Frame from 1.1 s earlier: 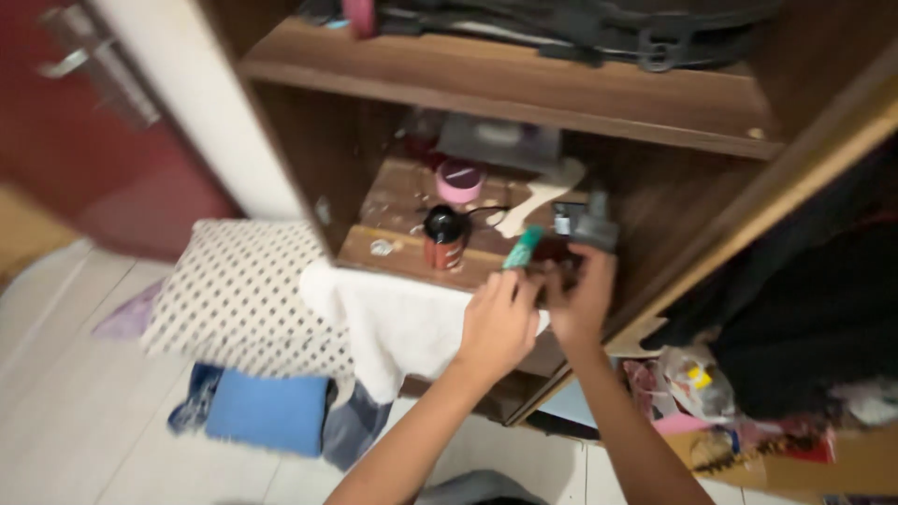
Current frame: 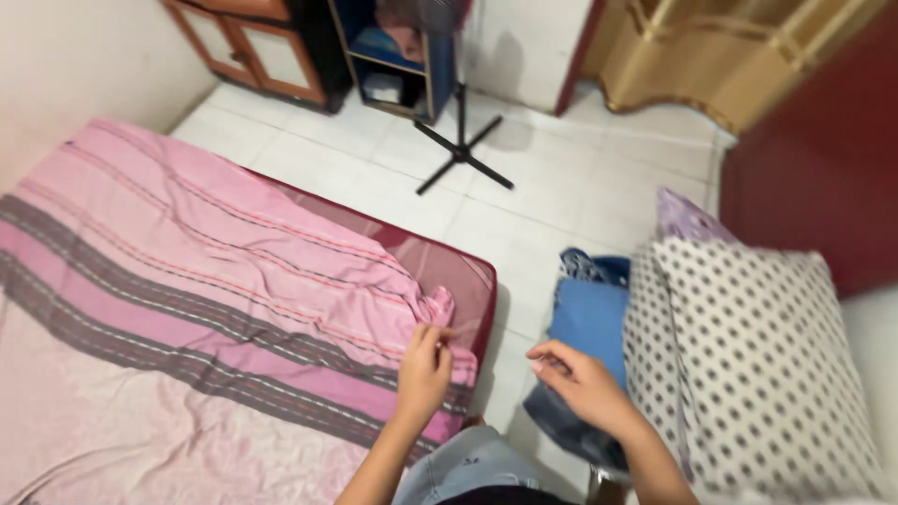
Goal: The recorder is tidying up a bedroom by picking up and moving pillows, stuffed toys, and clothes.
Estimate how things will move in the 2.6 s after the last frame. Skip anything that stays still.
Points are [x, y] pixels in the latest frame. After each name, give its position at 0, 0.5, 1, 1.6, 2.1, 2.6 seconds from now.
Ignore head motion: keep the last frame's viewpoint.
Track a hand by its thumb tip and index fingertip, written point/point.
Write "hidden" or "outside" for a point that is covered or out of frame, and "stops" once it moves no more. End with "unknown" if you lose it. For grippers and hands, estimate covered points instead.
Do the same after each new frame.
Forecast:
left hand: [445, 348]/[450, 339] [356, 291]/[358, 278] [377, 290]/[368, 282] [462, 343]/[456, 343] [456, 373]/[457, 371] [429, 388]/[458, 397]
right hand: [536, 370]/[532, 362] [422, 261]/[421, 264] [420, 210]/[420, 218] [426, 227]/[428, 233] [395, 271]/[399, 272] [388, 294]/[401, 279]

